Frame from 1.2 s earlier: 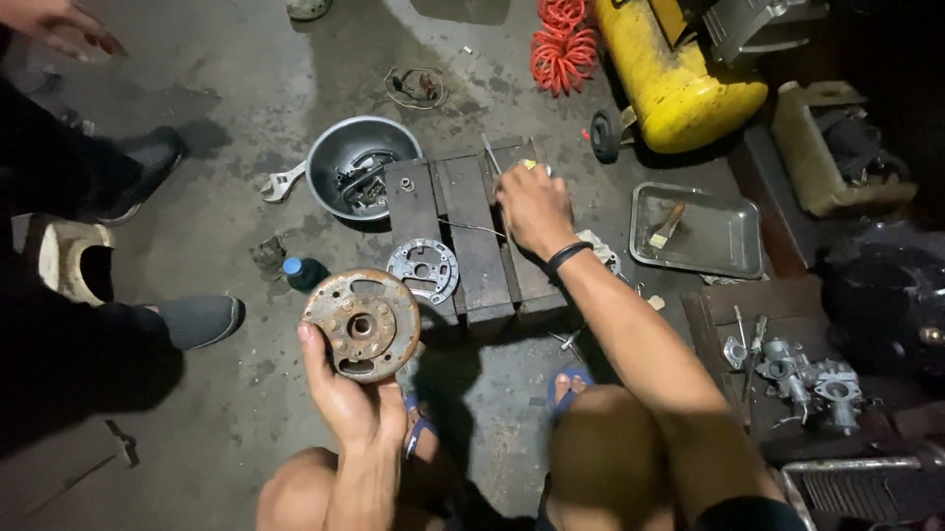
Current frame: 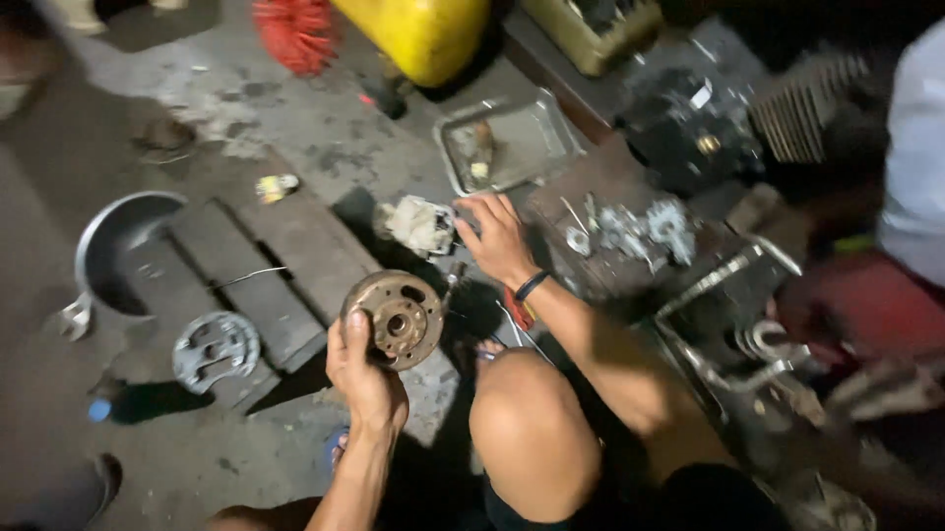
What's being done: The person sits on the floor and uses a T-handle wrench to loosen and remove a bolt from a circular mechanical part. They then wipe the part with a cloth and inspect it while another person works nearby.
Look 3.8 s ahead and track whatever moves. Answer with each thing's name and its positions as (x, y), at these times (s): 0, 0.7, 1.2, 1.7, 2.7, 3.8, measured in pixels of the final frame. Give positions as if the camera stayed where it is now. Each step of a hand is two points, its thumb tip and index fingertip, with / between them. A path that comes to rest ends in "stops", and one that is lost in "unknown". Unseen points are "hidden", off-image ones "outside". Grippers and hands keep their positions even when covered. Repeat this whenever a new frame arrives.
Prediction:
rusty round flywheel: (394, 320) outside (203, 412) (350, 305) (292, 380) (313, 287)
silver round metal plate with cutouts: (216, 351) (214, 351) (317, 211) (592, 183) stops
orange-red handled screwdriver: (512, 305) (512, 305) (512, 305) (512, 305) (512, 305) (515, 273)
left hand: (355, 316)/(356, 311) outside (135, 433)/(168, 393) (308, 293)/(327, 283) (243, 384)/(251, 384) (267, 273)/(283, 292)
right hand: (456, 227)/(455, 211) (219, 367)/(201, 351) (327, 221)/(312, 192) (600, 174)/(596, 165) (508, 295)/(520, 288) (538, 279)/(527, 262)

